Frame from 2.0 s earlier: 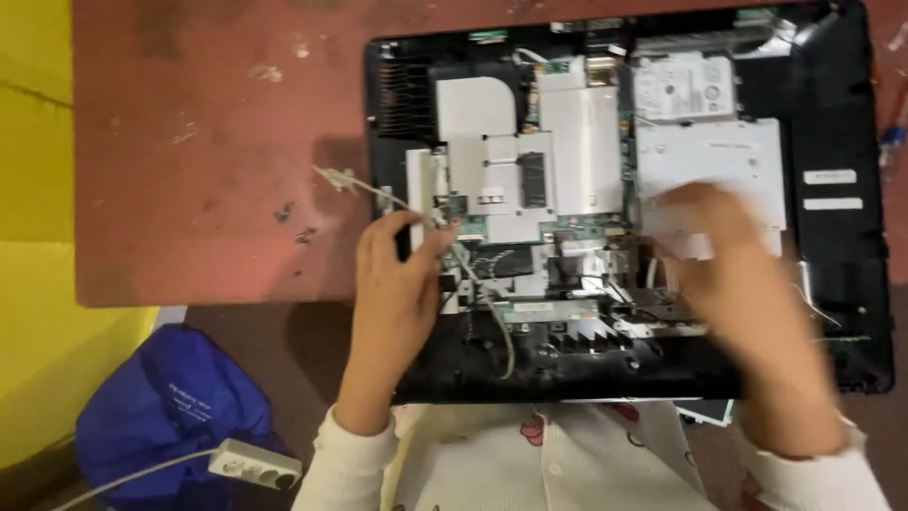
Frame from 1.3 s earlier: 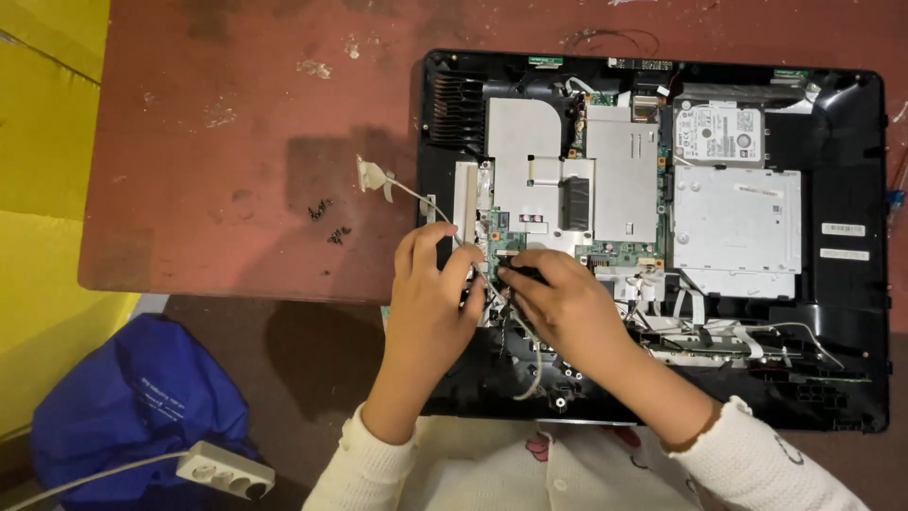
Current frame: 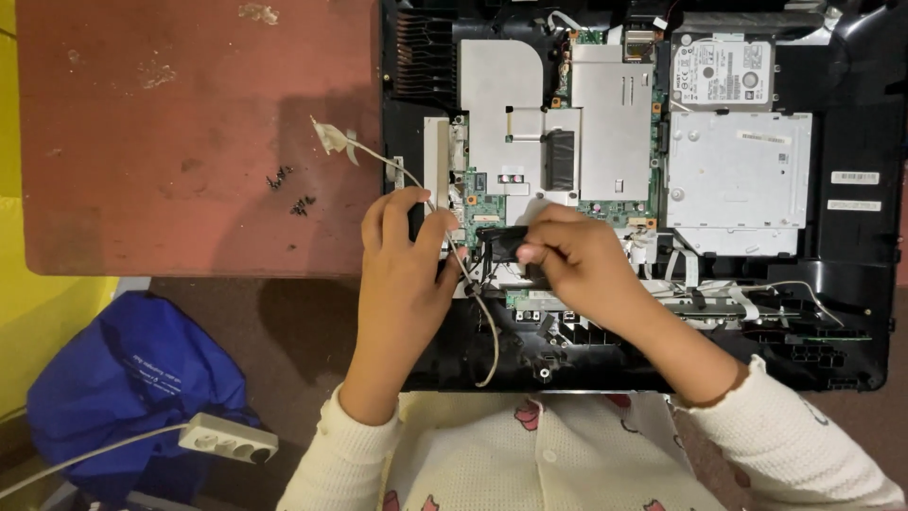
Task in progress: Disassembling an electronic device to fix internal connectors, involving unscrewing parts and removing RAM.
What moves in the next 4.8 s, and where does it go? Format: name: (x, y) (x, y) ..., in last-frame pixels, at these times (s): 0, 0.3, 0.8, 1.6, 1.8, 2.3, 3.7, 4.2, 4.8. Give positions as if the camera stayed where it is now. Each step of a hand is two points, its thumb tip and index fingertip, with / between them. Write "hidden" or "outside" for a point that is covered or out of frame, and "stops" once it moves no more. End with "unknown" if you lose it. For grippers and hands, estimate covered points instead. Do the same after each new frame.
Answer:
orange-handled screwdriver: outside outside outside outside outside outside (772, 23) (742, 51) (729, 83)
grey cable with taped connector: (448, 238) (448, 240) (447, 242) (426, 220) (430, 239) (423, 236) stops
left hand: (457, 246)/(452, 223) (458, 248)/(453, 226) (454, 258)/(458, 226) (445, 264)/(455, 251) (426, 283)/(450, 244) (439, 258)/(412, 203) (442, 268)/(418, 209) (433, 267)/(414, 212) (435, 267)/(414, 211)
right hand: (516, 251)/(526, 270) (510, 276)/(508, 279) (709, 227)/(697, 181) (761, 258)/(769, 222) (789, 263)/(796, 227) (902, 255)/outside (587, 133)/(580, 131) (584, 130)/(571, 133) (584, 152)/(571, 147)

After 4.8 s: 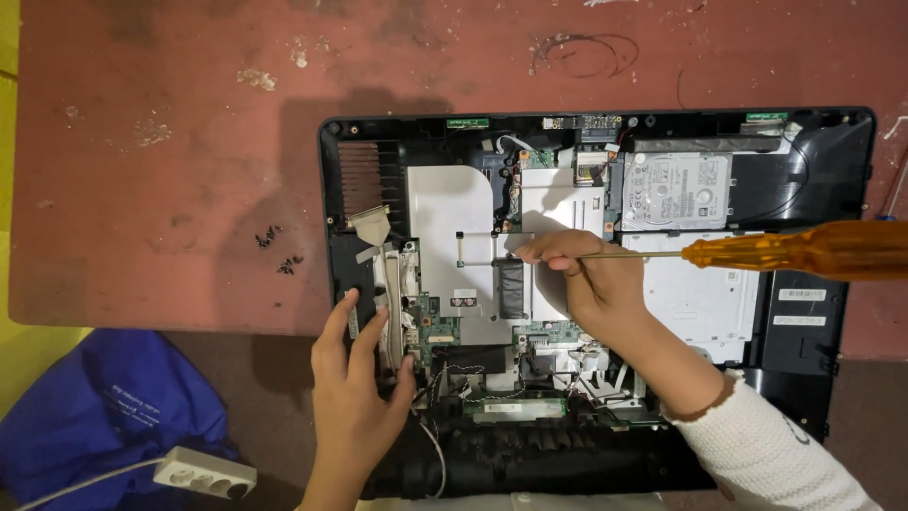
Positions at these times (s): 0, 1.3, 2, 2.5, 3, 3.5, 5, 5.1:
orange-handled screwdriver: (709, 254) (564, 227) (589, 255) (552, 255) (546, 231) (549, 242) (566, 236) (553, 228)
left hand: (405, 363)/(383, 312) (529, 291)/(580, 235) (568, 306)/(604, 276) (584, 365)/(632, 281) (597, 351)/(575, 239) (580, 303)/(554, 235) (558, 301)/(560, 274) (548, 287)/(529, 263)
right hand: (562, 256)/(548, 257) (532, 266)/(506, 254) (533, 271)/(513, 250) (530, 266)/(508, 258) (505, 273)/(497, 254) (529, 286)/(514, 273) (537, 247)/(529, 257) (546, 254)/(533, 272)

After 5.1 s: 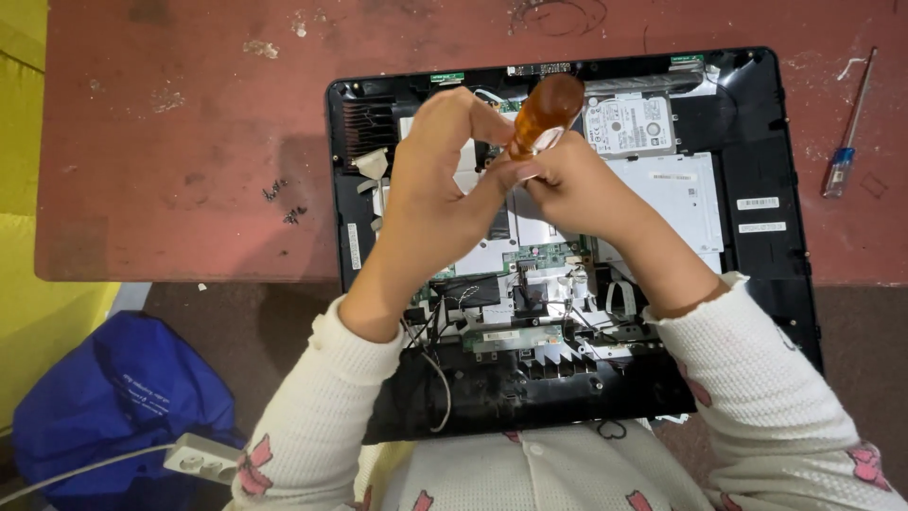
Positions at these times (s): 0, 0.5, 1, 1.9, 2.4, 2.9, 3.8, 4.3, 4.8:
orange-handled screwdriver: (531, 135) (536, 143) (534, 149) (531, 171) (505, 162) (519, 140) (548, 147) (526, 136) (524, 131)
left hand: (525, 168)/(507, 135) (539, 178)/(544, 118) (521, 178)/(535, 136) (529, 191)/(533, 167) (511, 188)/(521, 155) (516, 176)/(533, 132) (528, 176)/(513, 158) (554, 162)/(497, 150) (532, 169)/(500, 139)
right hand: (531, 184)/(519, 199) (527, 194)/(492, 191) (527, 195)/(516, 195) (516, 198)/(504, 184) (520, 200)/(483, 191) (531, 193)/(514, 196) (536, 199)/(510, 200) (528, 195)/(513, 199) (530, 189)/(497, 191)

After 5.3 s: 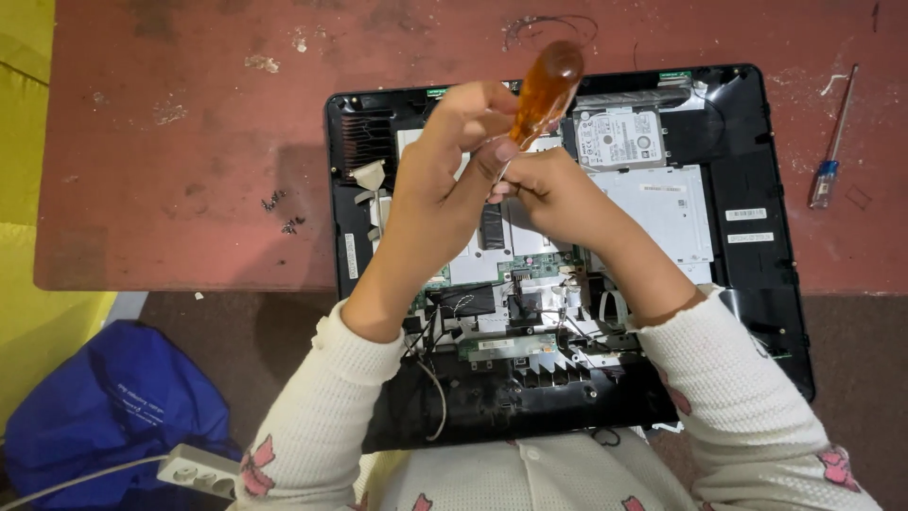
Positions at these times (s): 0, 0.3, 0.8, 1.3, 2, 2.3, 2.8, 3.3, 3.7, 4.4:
orange-handled screwdriver: (531, 121) (548, 144) (562, 165) (526, 192) (521, 204) (531, 196) (512, 216) (549, 238) (521, 218) (523, 237)
left hand: (513, 146)/(514, 104) (511, 181)/(522, 146) (527, 225)/(539, 146) (514, 232)/(514, 166) (493, 221)/(528, 199) (509, 243)/(524, 195) (544, 262)/(489, 247) (516, 277)/(554, 247) (548, 272)/(545, 225) (525, 274)/(500, 246)
right hand: (524, 193)/(499, 197) (527, 202)/(488, 194) (524, 247)/(505, 242) (517, 249)/(500, 249) (518, 252)/(489, 255) (522, 253)/(494, 252) (496, 263)/(483, 252) (517, 263)/(514, 267) (506, 273)/(506, 271) (516, 272)/(512, 274)

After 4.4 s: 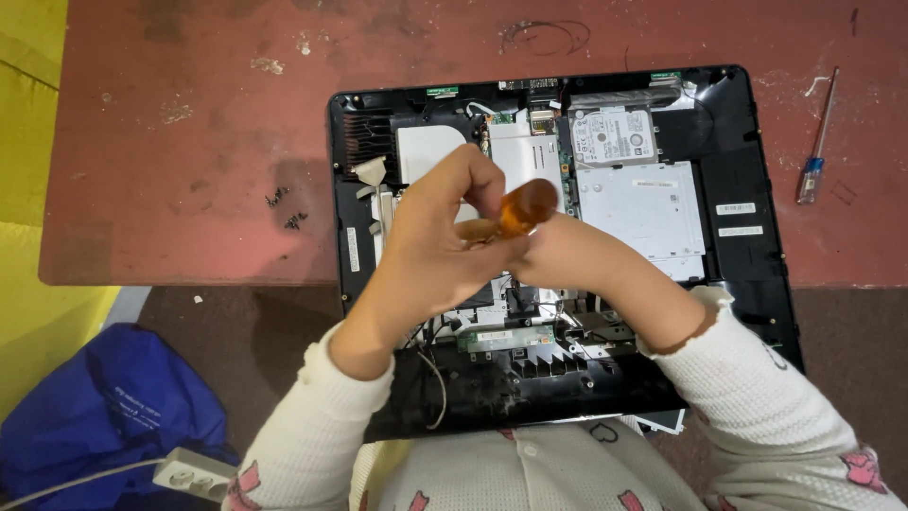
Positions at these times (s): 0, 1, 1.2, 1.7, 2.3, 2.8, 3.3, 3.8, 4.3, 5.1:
orange-handled screwdriver: (518, 216) (533, 222) (519, 226) (531, 232) (524, 228) (503, 215) (521, 236) (516, 255) (535, 267) (560, 192)
left hand: (520, 240)/(496, 210) (534, 267)/(573, 177) (528, 251)/(507, 224) (510, 263)/(542, 214) (531, 267)/(522, 220) (492, 255)/(518, 217) (516, 269)/(563, 194) (514, 278)/(498, 248) (491, 269)/(547, 239) (544, 255)/(549, 150)
right hand: (512, 257)/(508, 259) (501, 263)/(494, 257) (519, 268)/(486, 259) (505, 265)/(508, 234) (524, 260)/(504, 260) (496, 257)/(486, 259) (507, 263)/(505, 264) (477, 286)/(489, 269) (504, 276)/(513, 271) (519, 250)/(516, 246)

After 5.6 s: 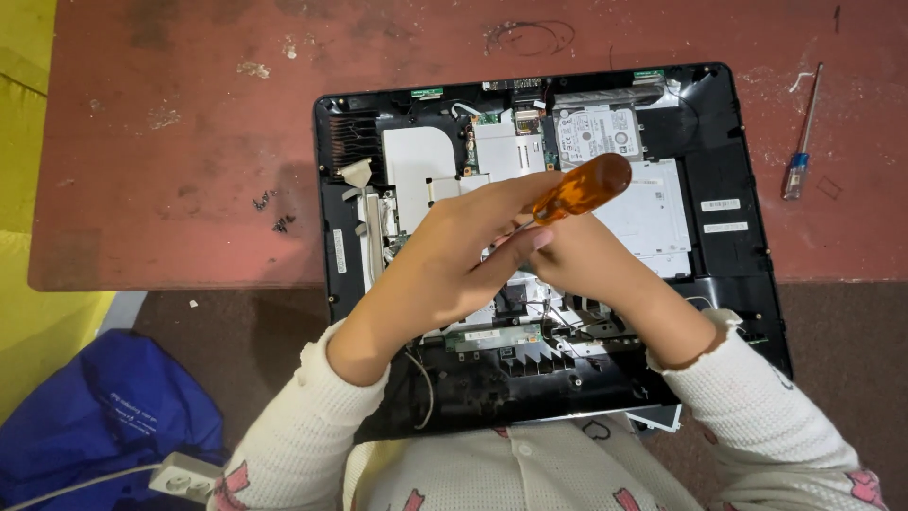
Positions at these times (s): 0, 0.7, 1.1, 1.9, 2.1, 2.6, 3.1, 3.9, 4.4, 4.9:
orange-handled screwdriver: (553, 206) (552, 199) (552, 199) (521, 218) (520, 223) (497, 211) (473, 209) (518, 238) (520, 223) (515, 227)
left hand: (541, 241)/(557, 178) (557, 233)/(529, 189) (544, 230)/(573, 168) (530, 239)/(519, 209) (560, 257)/(572, 182) (545, 212)/(503, 201) (529, 217)/(477, 192) (518, 271)/(540, 229) (508, 249)/(538, 209) (511, 257)/(530, 223)
right hand: (538, 252)/(515, 251) (530, 240)/(508, 239) (529, 236)/(529, 241) (522, 253)/(516, 251) (526, 252)/(519, 255) (523, 254)/(510, 262) (534, 260)/(536, 265) (518, 253)/(513, 256) (518, 248)/(507, 247) (528, 249)/(506, 253)

